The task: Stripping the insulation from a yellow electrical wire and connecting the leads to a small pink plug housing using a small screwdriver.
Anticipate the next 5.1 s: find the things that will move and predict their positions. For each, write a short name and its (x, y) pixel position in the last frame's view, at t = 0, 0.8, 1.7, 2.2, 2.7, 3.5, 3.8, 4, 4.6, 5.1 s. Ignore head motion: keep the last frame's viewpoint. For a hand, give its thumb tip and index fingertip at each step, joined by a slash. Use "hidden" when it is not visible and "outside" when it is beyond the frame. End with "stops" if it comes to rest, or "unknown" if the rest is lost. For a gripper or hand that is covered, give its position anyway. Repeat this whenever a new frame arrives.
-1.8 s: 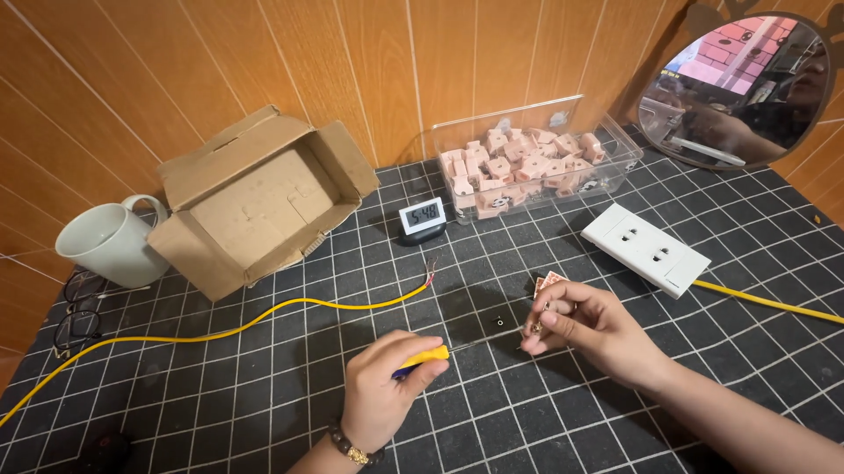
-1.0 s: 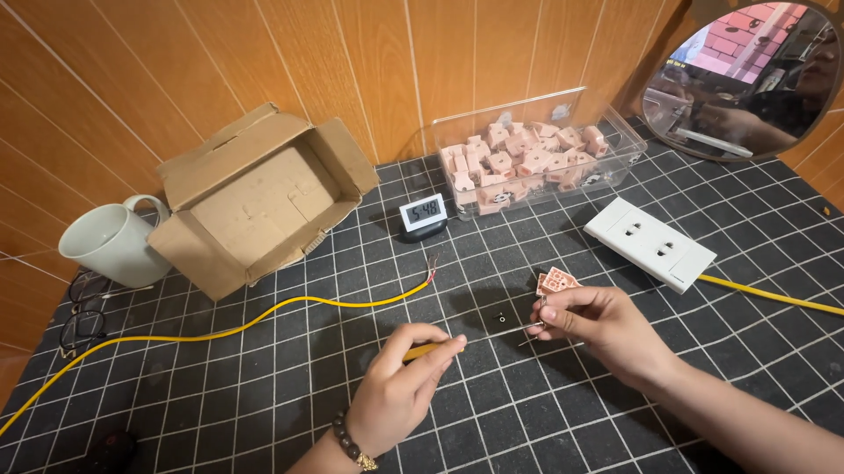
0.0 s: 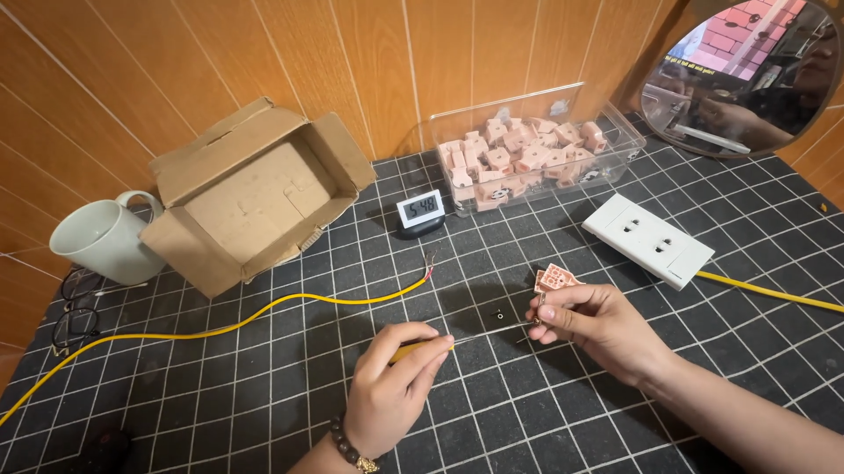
yellow and blue screwdriver: (439, 345) (447, 350) (449, 352) (449, 350) (445, 350) (461, 360) stops
yellow wire with stripped leads: (237, 328) (237, 328) (237, 328) (237, 328) (237, 328) (236, 328) (244, 352) (261, 379) (271, 371) (277, 368)
metal plug prong: (538, 309) (536, 320) (537, 319) (537, 319) (533, 320) (538, 302) (535, 309) (534, 309) (523, 339) (521, 344)
left hand: (442, 348)/(449, 337) (444, 358)/(458, 351) (431, 347)/(453, 346) (454, 363)/(455, 341) (423, 337)/(448, 341) (411, 324)/(409, 299) (404, 325)/(416, 317) (438, 352)/(449, 318) (434, 368)/(475, 353) (454, 362)/(481, 354)
right hand: (544, 315)/(534, 313) (539, 324)/(531, 322) (544, 321)/(537, 315) (544, 321)/(536, 313) (538, 318)/(534, 314) (541, 306)/(533, 298) (540, 310)/(532, 301) (540, 312)/(528, 307) (528, 339)/(518, 338) (528, 340)/(516, 341)

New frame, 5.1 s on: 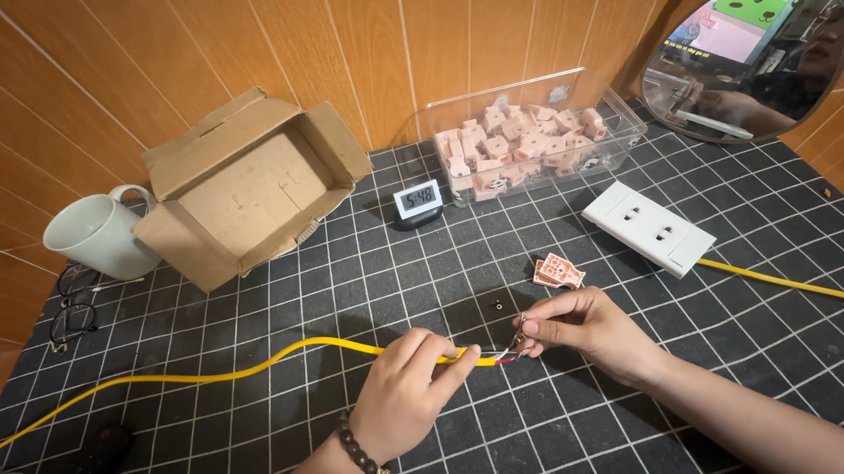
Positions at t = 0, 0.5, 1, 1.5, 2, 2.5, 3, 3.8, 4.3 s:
yellow and blue screwdriver: (460, 352) (460, 352) (460, 352) (474, 363) (490, 377) (438, 339) (443, 346) (444, 347) (462, 346)
yellow wire with stripped leads: (270, 363) (268, 359) (277, 370) (286, 391) (290, 382) (290, 388) stops
metal plug prong: (518, 336) (519, 337) (527, 332) (536, 302) (539, 282) (534, 303) (530, 307) (526, 312) (531, 321)
left hand: (451, 354)/(477, 346) (450, 355)/(473, 345) (440, 362)/(480, 354) (469, 374)/(495, 363) (481, 385)/(468, 370) (434, 343)/(439, 332) (443, 353)/(443, 337) (446, 368)/(440, 317) (464, 364)/(465, 338)
right hand: (525, 331)/(513, 333) (524, 335)/(516, 335) (531, 333)/(520, 326) (542, 301)/(529, 303) (548, 283)/(538, 276) (538, 300)/(528, 300) (536, 305)/(529, 304) (532, 311)/(527, 310) (527, 316)/(524, 319)

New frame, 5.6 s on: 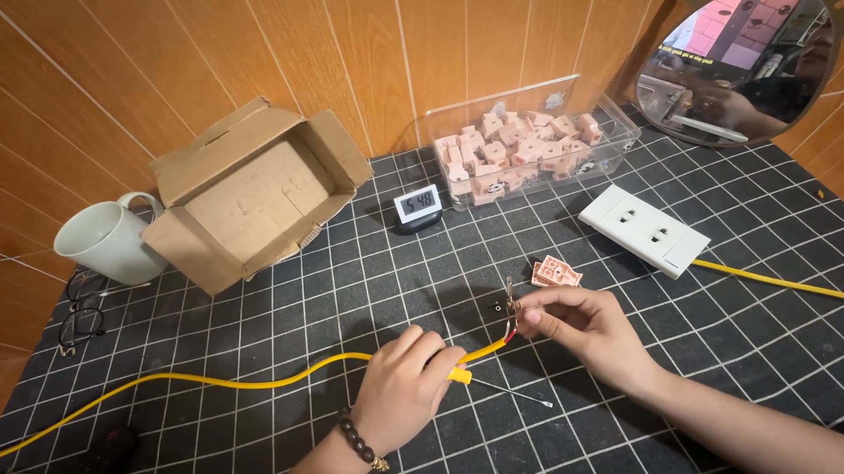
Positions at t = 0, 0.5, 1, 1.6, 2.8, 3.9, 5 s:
yellow and blue screwdriver: (460, 375) (460, 375) (447, 362) (450, 366) (452, 371) (463, 386) (451, 366)
yellow wire with stripped leads: (280, 383) (280, 382) (273, 365) (273, 367) (273, 373) (278, 382) (274, 373)
right hand: (530, 319)/(517, 307) (523, 326)/(520, 326) (522, 336)/(520, 346) (527, 327)/(523, 339) (523, 330)/(520, 319) (530, 319)/(522, 316) (535, 313)/(524, 314)

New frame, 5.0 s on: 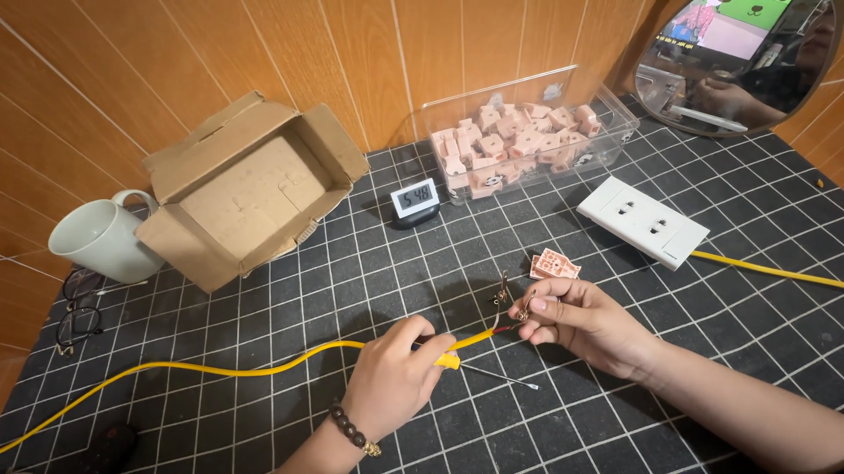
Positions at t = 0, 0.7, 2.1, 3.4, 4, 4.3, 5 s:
yellow and blue screwdriver: (450, 361) (426, 341) (428, 340) (434, 338) (435, 336) (437, 342) (438, 331)
left hand: (440, 357)/(450, 339) (445, 356)/(431, 299) (420, 329)/(426, 350) (435, 349)/(440, 323) (438, 350)/(448, 336) (436, 352)/(437, 325) (438, 343)/(443, 323)

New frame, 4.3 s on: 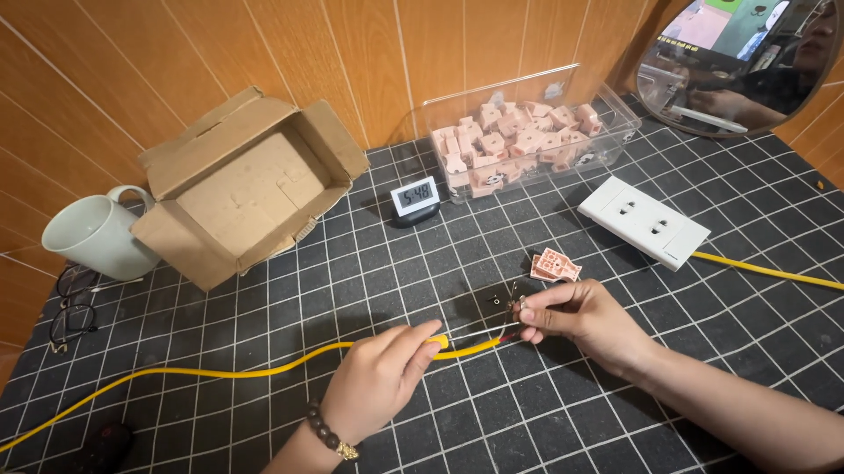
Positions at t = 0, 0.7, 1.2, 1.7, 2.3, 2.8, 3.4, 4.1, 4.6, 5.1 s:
yellow and blue screwdriver: (438, 342) (439, 331) (407, 311) stops
yellow wire with stripped leads: (272, 371) (272, 374) (275, 377) (270, 378) (266, 379) (266, 390) (275, 397) stops
metal plug prong: (513, 300) (514, 302) (513, 311) (503, 299) (491, 289) (485, 277) (505, 296) (507, 299) (509, 302) (513, 308)
metal plug prong: (521, 304) (520, 310) (520, 315) (512, 315) (499, 301) (494, 291) (514, 304) (516, 304) (519, 306) (525, 309)
pink plug housing half: (557, 265) (557, 265) (557, 265) (557, 265) (548, 270) (535, 281) (520, 315) stops
left hand: (437, 352)/(438, 325) (439, 343)/(444, 323) (415, 318)/(413, 301) (460, 363)/(472, 346) (457, 359)/(468, 344) (453, 360)/(468, 343) (455, 363)/(477, 338) (448, 361)/(475, 339) stops
right hand: (524, 320)/(515, 313) (525, 318)/(518, 312) (521, 327)/(517, 326) (537, 302)/(523, 282) (558, 282)/(552, 264) (533, 294)/(539, 292) (520, 325)/(493, 298) (513, 333)/(494, 304) stops

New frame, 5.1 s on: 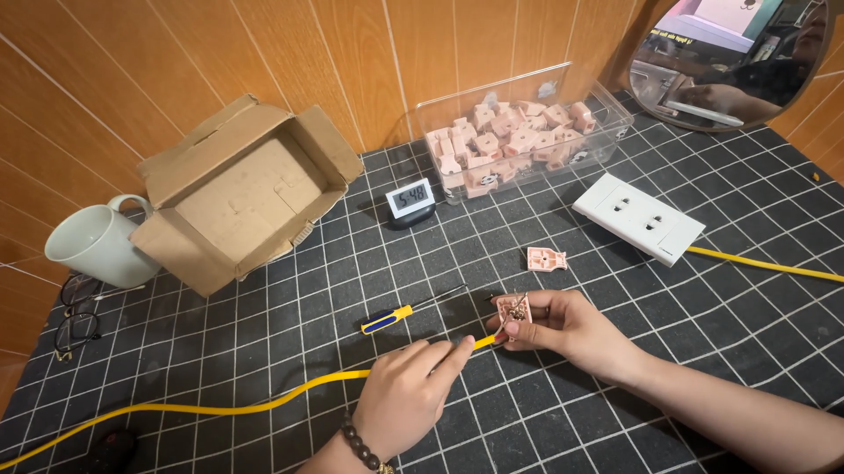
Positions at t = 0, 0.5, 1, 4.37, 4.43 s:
yellow wire with stripped leads: (277, 402) (277, 403) (278, 423) (279, 414) (283, 413)
right hand: (509, 329)/(490, 308) (510, 322)/(490, 309) (520, 303)/(491, 297) (511, 314)/(485, 319) (512, 315)/(486, 321)

